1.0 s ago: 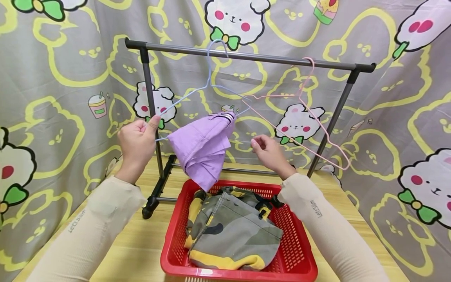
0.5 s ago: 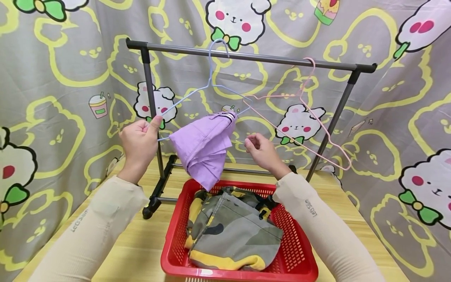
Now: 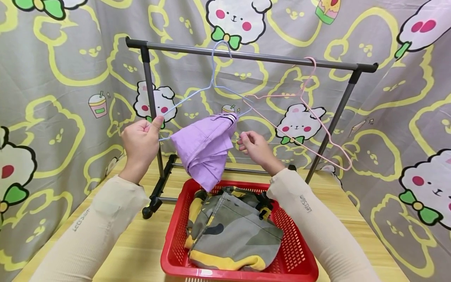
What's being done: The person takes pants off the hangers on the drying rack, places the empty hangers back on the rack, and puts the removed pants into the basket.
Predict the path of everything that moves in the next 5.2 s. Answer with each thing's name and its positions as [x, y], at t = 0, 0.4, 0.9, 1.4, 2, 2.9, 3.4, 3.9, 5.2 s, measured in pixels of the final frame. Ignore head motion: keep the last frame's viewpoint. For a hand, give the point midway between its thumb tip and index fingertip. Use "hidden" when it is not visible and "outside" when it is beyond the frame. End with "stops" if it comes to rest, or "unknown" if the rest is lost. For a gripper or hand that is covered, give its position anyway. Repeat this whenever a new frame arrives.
light blue wire hanger: [209, 104] [208, 105] [210, 106] [212, 107] [217, 110] [217, 113] [218, 111] [219, 110] [217, 103]
left hand: [154, 127] [154, 128] [157, 128] [158, 129] [163, 130] [162, 131] unknown
right hand: [240, 136] [238, 135] [237, 129] [230, 128] [222, 129] [219, 138] [222, 135] [223, 131] [227, 123]

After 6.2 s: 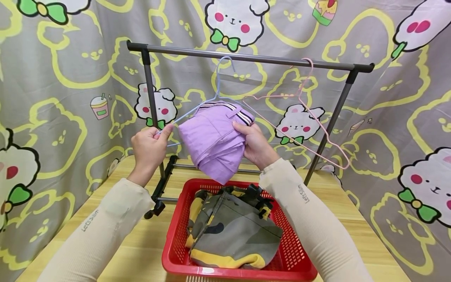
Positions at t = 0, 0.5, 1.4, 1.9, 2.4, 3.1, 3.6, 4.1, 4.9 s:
purple pants with striped waistband: [214, 139] [216, 139] [220, 139] [220, 139] [223, 138] [228, 138] [230, 140] [231, 142] [238, 144]
light blue wire hanger: [212, 100] [212, 100] [212, 100] [209, 99] [205, 100] [201, 102] [201, 109] stops
right hand: [232, 119] [233, 117] [237, 118] [238, 116] [241, 114] [245, 112] [247, 115] [248, 117] [255, 120]

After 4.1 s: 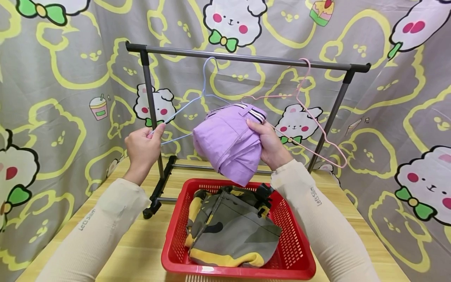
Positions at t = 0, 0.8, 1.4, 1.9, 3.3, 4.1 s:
purple pants with striped waistband: [230, 142] [237, 144] [238, 147] [241, 150] [245, 157] [247, 160]
right hand: [246, 117] [253, 119] [254, 122] [256, 124] [259, 131] [262, 135]

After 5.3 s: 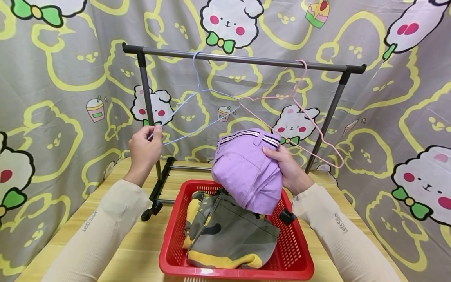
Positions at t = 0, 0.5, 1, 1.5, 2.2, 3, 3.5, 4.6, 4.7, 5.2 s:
purple pants with striped waistband: [248, 170] [248, 172] [248, 175] [248, 179] [243, 182] [237, 193] [235, 202] [232, 210] stops
left hand: [158, 129] [158, 130] [153, 131] [147, 130] [132, 124] [147, 123] [153, 129] [153, 133] stops
right hand: [262, 144] [261, 146] [262, 149] [260, 152] [257, 154] [250, 162] [246, 171] [242, 181] [243, 182] [248, 187]

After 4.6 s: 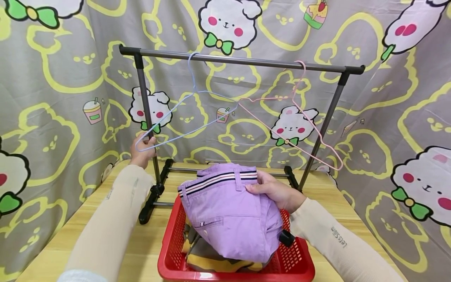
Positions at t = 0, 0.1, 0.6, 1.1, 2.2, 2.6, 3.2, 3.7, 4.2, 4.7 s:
purple pants with striped waistband: [231, 212] [231, 212] [233, 215] [231, 218] [223, 223] [221, 227] stops
right hand: [242, 183] [242, 184] [247, 189] [244, 186] [222, 212] [218, 217] [216, 219] [216, 219] [215, 217] [207, 225]

